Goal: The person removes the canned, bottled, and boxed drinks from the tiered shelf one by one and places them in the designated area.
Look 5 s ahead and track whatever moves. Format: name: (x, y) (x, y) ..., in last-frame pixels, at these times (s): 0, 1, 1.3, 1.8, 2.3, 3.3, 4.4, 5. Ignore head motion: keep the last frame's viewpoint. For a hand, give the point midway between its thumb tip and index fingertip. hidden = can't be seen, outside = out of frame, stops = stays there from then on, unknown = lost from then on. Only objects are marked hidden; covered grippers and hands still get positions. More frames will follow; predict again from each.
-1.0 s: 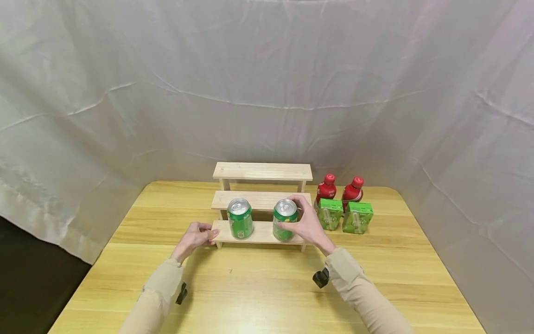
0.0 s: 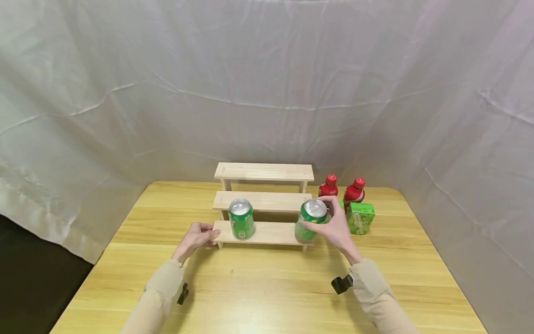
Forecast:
green soda can: (310, 221) (361, 222) (369, 228) (367, 234) stops
right hand: (312, 211) (367, 215) (374, 219) (370, 225) (371, 226) (369, 225) (299, 204) (261, 207)

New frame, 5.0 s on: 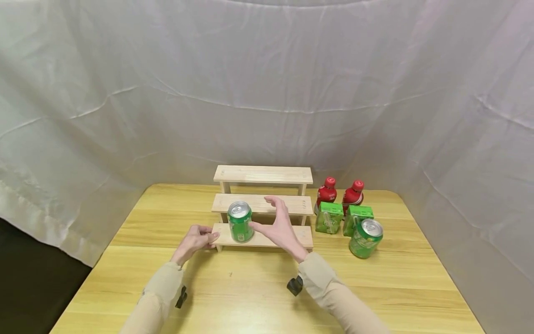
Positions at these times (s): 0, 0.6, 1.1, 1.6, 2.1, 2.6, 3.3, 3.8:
green soda can: (240, 222) (240, 222) (241, 222) (241, 222) (247, 220) (275, 217) (318, 215) (332, 227)
right hand: (260, 210) (242, 214) (239, 213) (238, 213) (247, 211) (273, 208) (320, 206) (335, 216)

